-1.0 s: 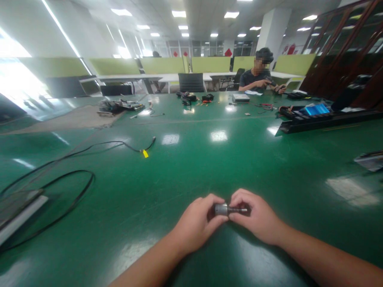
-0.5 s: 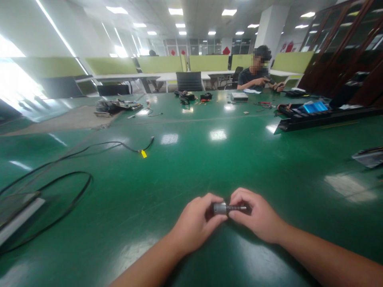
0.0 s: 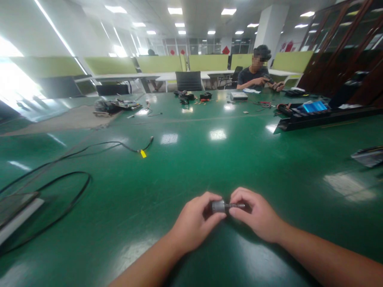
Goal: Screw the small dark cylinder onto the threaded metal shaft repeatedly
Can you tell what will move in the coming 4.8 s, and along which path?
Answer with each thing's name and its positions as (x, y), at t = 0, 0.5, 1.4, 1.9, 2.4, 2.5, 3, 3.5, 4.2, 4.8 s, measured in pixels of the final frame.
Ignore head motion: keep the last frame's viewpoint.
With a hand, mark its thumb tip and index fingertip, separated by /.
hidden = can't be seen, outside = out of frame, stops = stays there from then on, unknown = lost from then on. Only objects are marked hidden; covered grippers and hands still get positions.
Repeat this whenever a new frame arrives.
metal cylinder with dark threaded shaft: (223, 206) (222, 205) (220, 203) (220, 203) (218, 201) (218, 201) (218, 201) (217, 201) (216, 200) (213, 196)
left hand: (223, 215)/(222, 203) (222, 214)/(221, 202) (221, 212)/(220, 201) (220, 211)/(219, 200) (220, 209)/(219, 198) (220, 209)/(218, 198) (220, 209)/(219, 199) (220, 207)/(218, 199) (219, 207)/(216, 199) (214, 202)/(209, 192)
right hand: (230, 210)/(234, 211) (231, 208)/(234, 211) (232, 205)/(235, 209) (233, 204)/(236, 207) (233, 203)/(237, 207) (234, 202)/(237, 206) (234, 202)/(237, 207) (234, 201)/(238, 207) (235, 200)/(240, 206) (240, 197)/(244, 206)

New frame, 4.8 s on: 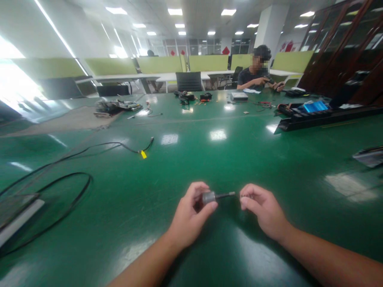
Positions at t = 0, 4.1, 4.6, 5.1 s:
metal cylinder with dark threaded shaft: hidden (157, 206) (214, 216) (215, 217)
left hand: (215, 203)/(210, 193) (165, 219)/(162, 204) (214, 225)/(217, 210) (214, 227)/(217, 213)
right hand: (240, 198)/(245, 207) (233, 237)/(225, 222) (233, 225)/(225, 194) (234, 229)/(223, 208)

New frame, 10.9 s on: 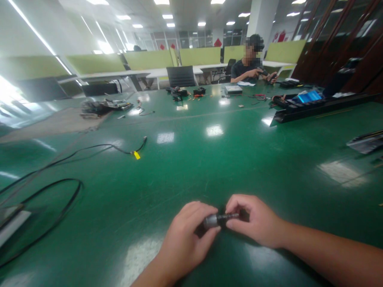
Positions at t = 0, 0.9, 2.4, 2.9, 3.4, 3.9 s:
metal cylinder with dark threaded shaft: (215, 220) (214, 218) (210, 215) stops
left hand: (214, 228)/(219, 216) (213, 226)/(217, 213) (210, 222)/(213, 209) (209, 221)/(213, 209) stops
right hand: (228, 225)/(230, 221) (229, 222)/(231, 219) (229, 217)/(233, 215) stops

